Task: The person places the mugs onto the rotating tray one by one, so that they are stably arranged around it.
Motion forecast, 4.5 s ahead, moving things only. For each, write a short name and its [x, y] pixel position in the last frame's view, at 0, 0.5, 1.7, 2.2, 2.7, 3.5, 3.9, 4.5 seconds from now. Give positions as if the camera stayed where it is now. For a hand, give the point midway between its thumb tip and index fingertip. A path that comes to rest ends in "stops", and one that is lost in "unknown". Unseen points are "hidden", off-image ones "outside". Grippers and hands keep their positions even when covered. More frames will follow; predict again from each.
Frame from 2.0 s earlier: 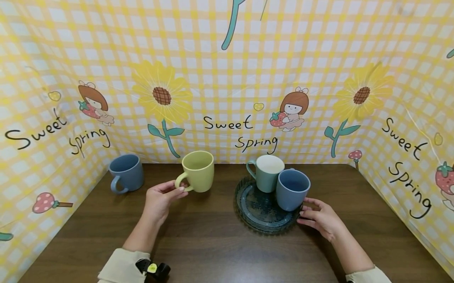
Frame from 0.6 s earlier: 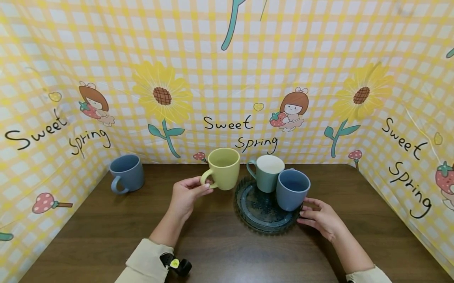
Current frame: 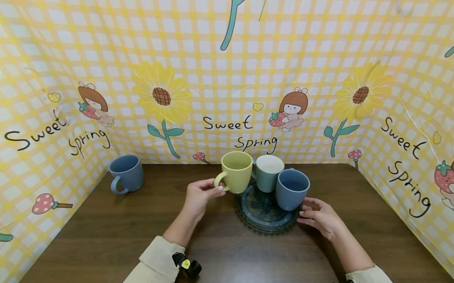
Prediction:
yellow-green mug: [237, 171] [244, 175] [250, 183] [250, 182] [250, 180] [252, 177] [255, 175] [258, 175]
left hand: [214, 184] [223, 188] [232, 202] [234, 201] [231, 197] [230, 192] [227, 185] [216, 184]
right hand: [293, 204] [293, 205] [292, 206] [292, 209] [292, 210] [296, 198] [296, 195] [292, 197]

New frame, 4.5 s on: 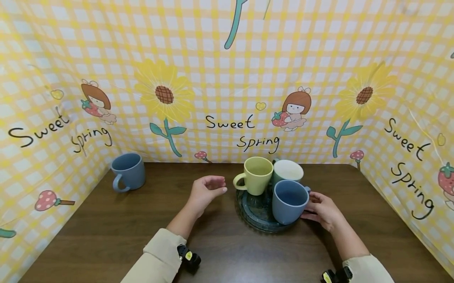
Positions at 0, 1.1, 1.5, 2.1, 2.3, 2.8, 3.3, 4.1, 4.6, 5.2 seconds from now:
left hand: [218, 183] [197, 183] [187, 183] [174, 185] [170, 185] [158, 186] [144, 187] [124, 188] [115, 187] [110, 186]
right hand: [293, 197] [293, 199] [294, 200] [294, 203] [294, 204] [294, 207] [294, 204] [293, 206] stops

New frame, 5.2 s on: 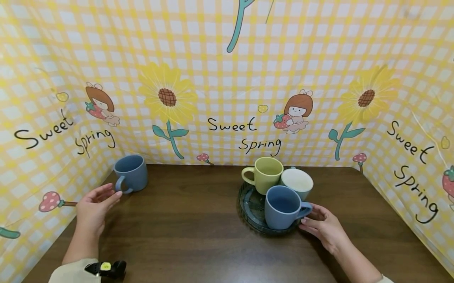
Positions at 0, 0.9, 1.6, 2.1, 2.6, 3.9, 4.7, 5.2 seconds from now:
blue mug: [132, 173] [132, 173] [132, 174] [138, 174] [146, 177] [169, 179] [186, 178] [200, 176]
left hand: [112, 187] [119, 184] [119, 187] [123, 187] [128, 191] [147, 194] [163, 191] [175, 189]

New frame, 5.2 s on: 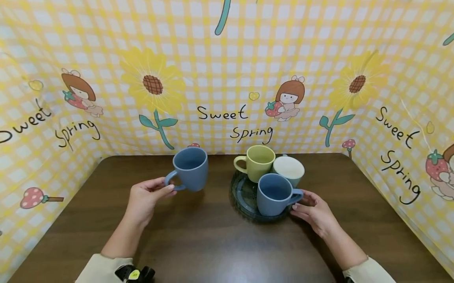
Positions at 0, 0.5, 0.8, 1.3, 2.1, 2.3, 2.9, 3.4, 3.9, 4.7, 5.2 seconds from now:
blue mug: [191, 168] [201, 168] [206, 168] [214, 168] [227, 168] [232, 168] [240, 169] [244, 171] stops
left hand: [166, 182] [175, 180] [180, 180] [189, 180] [204, 182] [209, 182] [219, 186] [225, 186] [228, 191] [226, 197] [209, 198]

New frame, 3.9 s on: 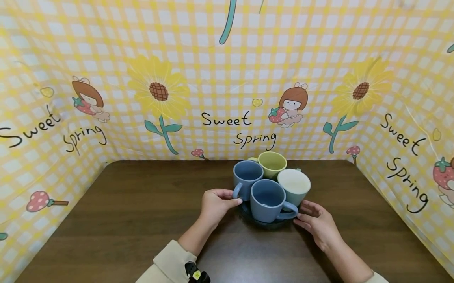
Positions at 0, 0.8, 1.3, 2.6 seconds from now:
left hand: [231, 196] [229, 203] [212, 203] [157, 198]
right hand: [291, 207] [292, 207] [297, 205] [313, 198]

